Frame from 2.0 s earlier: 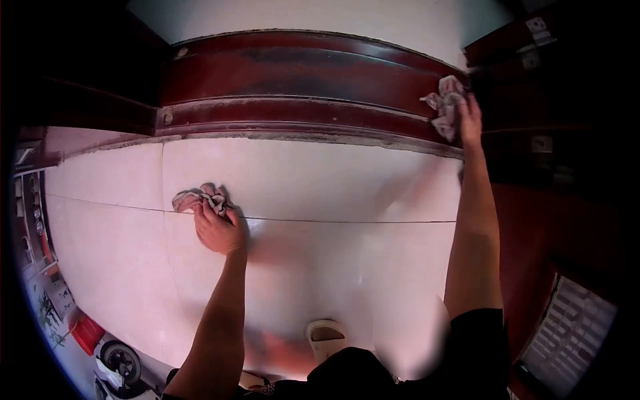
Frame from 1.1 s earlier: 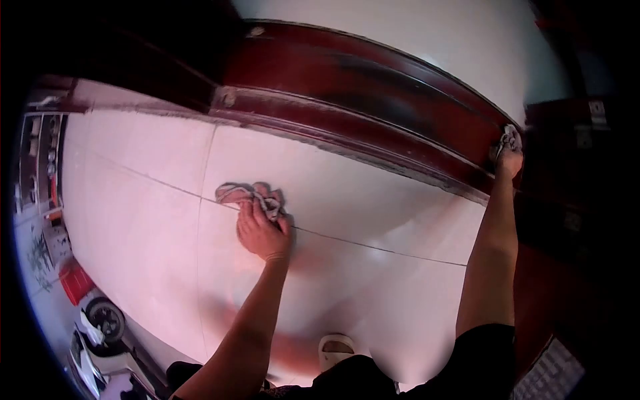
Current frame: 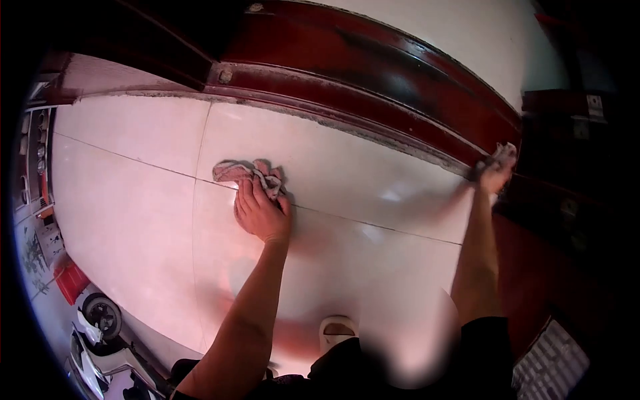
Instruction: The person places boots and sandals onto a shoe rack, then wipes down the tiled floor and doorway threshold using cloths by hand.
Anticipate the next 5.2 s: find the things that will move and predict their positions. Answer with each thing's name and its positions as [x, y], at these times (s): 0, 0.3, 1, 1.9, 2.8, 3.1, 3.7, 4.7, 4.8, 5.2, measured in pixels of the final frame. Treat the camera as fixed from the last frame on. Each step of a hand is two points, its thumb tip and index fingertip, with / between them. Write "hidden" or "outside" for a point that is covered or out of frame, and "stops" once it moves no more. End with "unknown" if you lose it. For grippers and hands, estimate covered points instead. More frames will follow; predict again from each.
pink cleaning cloth: [251, 177] [253, 177] [251, 178] [246, 197] [172, 331] [190, 360] [195, 358] [214, 327] [199, 326] [180, 343]
grey-pink cleaning cloth: [500, 158] [333, 95] [490, 161] [284, 228] [229, 242] [226, 246] [250, 224] [205, 257] [184, 290] [198, 343]
left hand: [275, 195]/[255, 178] [276, 194]/[256, 178] [274, 194]/[256, 179] [260, 229]/[250, 209] [173, 337]/[166, 329] [186, 361]/[185, 357] [189, 361]/[191, 357] [216, 330]/[211, 325] [200, 330]/[202, 323] [178, 344]/[174, 342]
right hand: [504, 156]/[509, 141] [346, 115]/[347, 95] [483, 168]/[493, 158] [295, 242]/[280, 232] [253, 256]/[238, 241] [236, 251]/[226, 240] [248, 231]/[238, 211] [210, 263]/[202, 253] [190, 295]/[186, 289] [201, 343]/[192, 333]

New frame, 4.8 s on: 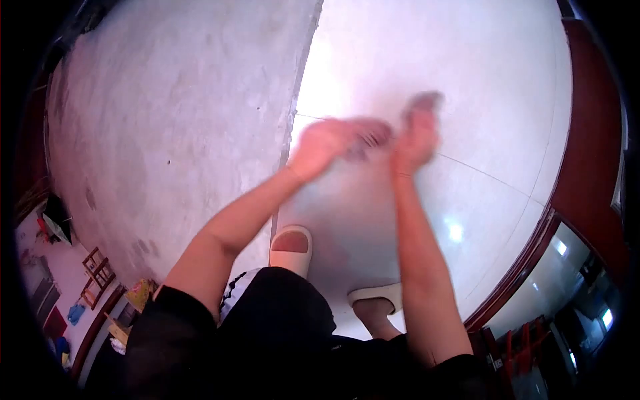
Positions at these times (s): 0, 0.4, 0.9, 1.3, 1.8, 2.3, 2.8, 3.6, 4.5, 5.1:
pink cleaning cloth: [360, 137] [234, 66] [366, 74] [355, 70] [356, 62] [366, 90] [257, 42] [246, 85] [375, 87] [376, 89]
grey-pink cleaning cloth: [422, 110] [337, 147] [401, 213] [407, 180] [278, 177] [490, 207] [274, 143] [299, 85] [422, 7] [504, 133]
left hand: [356, 143]/[363, 140] [231, 61]/[229, 49] [352, 74]/[365, 64] [341, 78]/[356, 63] [345, 71]/[352, 59] [364, 123]/[381, 106] [256, 31]/[257, 21] [248, 58]/[252, 55] [367, 122]/[383, 100] [368, 123]/[385, 99]
right hand: [419, 122]/[422, 112] [354, 161]/[361, 132] [399, 221]/[403, 208] [410, 198]/[420, 176] [283, 176]/[274, 165] [488, 205]/[496, 200] [296, 147]/[293, 127] [324, 84]/[327, 64] [424, 18]/[420, 15] [496, 122]/[507, 121]

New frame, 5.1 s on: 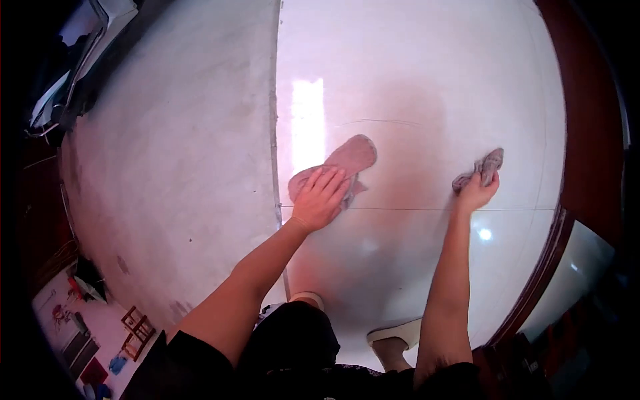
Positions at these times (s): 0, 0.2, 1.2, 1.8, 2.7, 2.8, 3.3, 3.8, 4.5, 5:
pink cleaning cloth: [338, 170] [308, 180] [335, 176] [417, 228] [381, 301] [383, 301] [395, 312] [441, 292] [450, 297] [446, 296]
grey-pink cleaning cloth: [481, 169] [314, 94] [421, 199] [402, 283] [406, 331] [441, 316] [415, 306] [496, 317] [504, 309] [444, 335]
left hand: [338, 203]/[347, 180] [337, 204]/[345, 182] [338, 202]/[347, 182] [402, 246]/[419, 236] [368, 307]/[382, 306] [369, 308]/[383, 306] [375, 318]/[393, 319] [433, 295]/[445, 289] [444, 302]/[450, 294] [443, 299]/[451, 289]
right hand: [470, 161]/[482, 154] [321, 117]/[319, 107] [413, 203]/[417, 187] [391, 282]/[389, 274] [401, 331]/[399, 325] [441, 321]/[438, 315] [404, 306]/[404, 298] [494, 320]/[499, 314] [501, 313]/[504, 308] [435, 339]/[436, 336]

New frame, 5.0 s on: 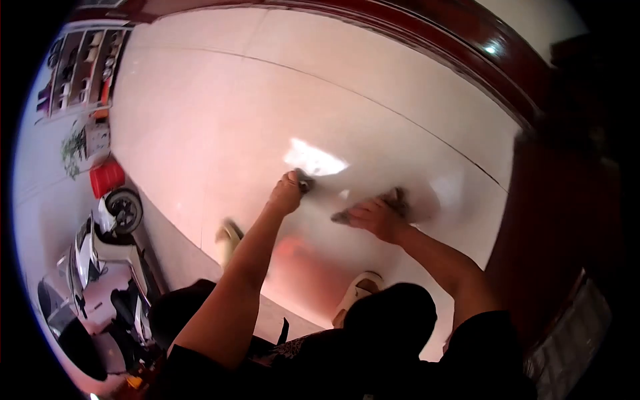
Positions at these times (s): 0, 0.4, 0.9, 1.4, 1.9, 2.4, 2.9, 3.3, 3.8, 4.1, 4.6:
pink cleaning cloth: [303, 182] [297, 183] [361, 71] [373, 85] [370, 94] [342, 114] [343, 122] [341, 130] [341, 127] [342, 125] [338, 130]
grey-pink cleaning cloth: [375, 206] [467, 136] [492, 188] [422, 251] [289, 187] [313, 341] [307, 293] [275, 286] [281, 334] [265, 244] [296, 299]
left hand: [300, 189]/[294, 175] [304, 189]/[301, 178] [343, 91]/[356, 78] [357, 107]/[375, 94] [362, 112]/[376, 98] [333, 130]/[350, 117] [329, 136]/[351, 124] [328, 141]/[350, 133] [330, 142]/[351, 131] [329, 138]/[350, 128] [327, 141]/[347, 136]
right hand: [361, 224]/[351, 220] [468, 147]/[465, 136] [482, 192]/[487, 184] [409, 263]/[420, 259] [269, 185]/[283, 174] [313, 341]/[319, 343] [302, 291]/[310, 289] [270, 290]/[280, 287] [279, 329]/[286, 334] [258, 243]/[267, 236] [287, 298]/[295, 298]

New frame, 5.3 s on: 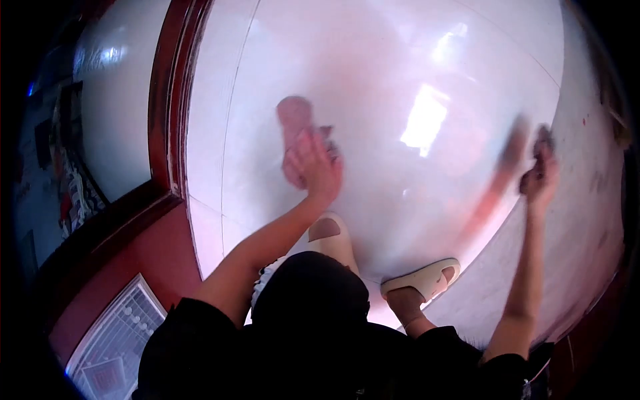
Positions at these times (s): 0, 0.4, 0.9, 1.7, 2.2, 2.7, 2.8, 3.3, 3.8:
pink cleaning cloth: [301, 135] [322, 52] [335, 147] [309, 148] [329, 184] [295, 89] [291, 143] [356, 92] [359, 73]
grey-pink cleaning cloth: [538, 160] [354, 184] [396, 153] [368, 165] [382, 206] [384, 117] [385, 183] [480, 78] [442, 88]
left hand: [337, 157]/[315, 132] [342, 81]/[339, 58] [336, 177]/[354, 162] [315, 177]/[325, 156] [324, 205]/[338, 189] [310, 124]/[308, 99] [302, 177]/[304, 155] [342, 125]/[362, 104] [348, 111]/[367, 86]
right hand: [536, 163]/[538, 148] [354, 203]/[342, 193] [396, 156]/[388, 143] [362, 183]/[350, 173] [371, 214]/[362, 200] [377, 140]/[366, 123] [379, 201]/[369, 187] [483, 91]/[476, 77] [444, 94]/[436, 78]

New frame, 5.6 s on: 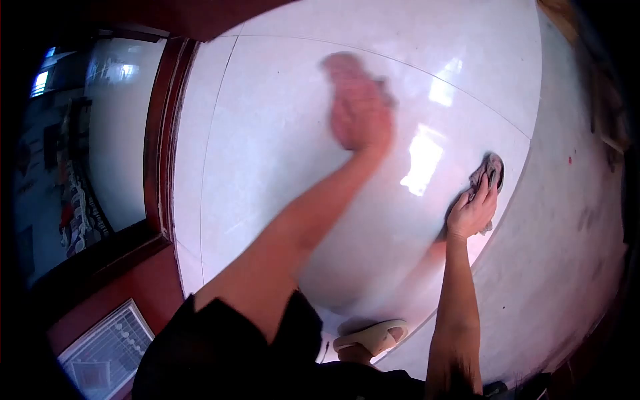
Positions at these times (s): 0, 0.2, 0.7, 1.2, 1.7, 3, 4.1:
pink cleaning cloth: [352, 92] [504, 118] [243, 78] [540, 154] [329, 28] [201, 219] [281, 109]
grey-pink cleaning cloth: [486, 183] [496, 190] [487, 182] [489, 224] [490, 181] [439, 193] [422, 133]
left hand: [339, 99]/[343, 78] [515, 136]/[517, 124] [251, 63]/[252, 55] [537, 148]/[547, 146] [352, 29]/[346, 18] [191, 210]/[198, 204] [291, 118]/[282, 110]
right hand: [470, 193]/[486, 175] [470, 189]/[488, 178] [468, 194]/[488, 176] [467, 193]/[486, 179] [467, 195]/[488, 176] [428, 197]/[438, 177] [420, 144]/[415, 131]

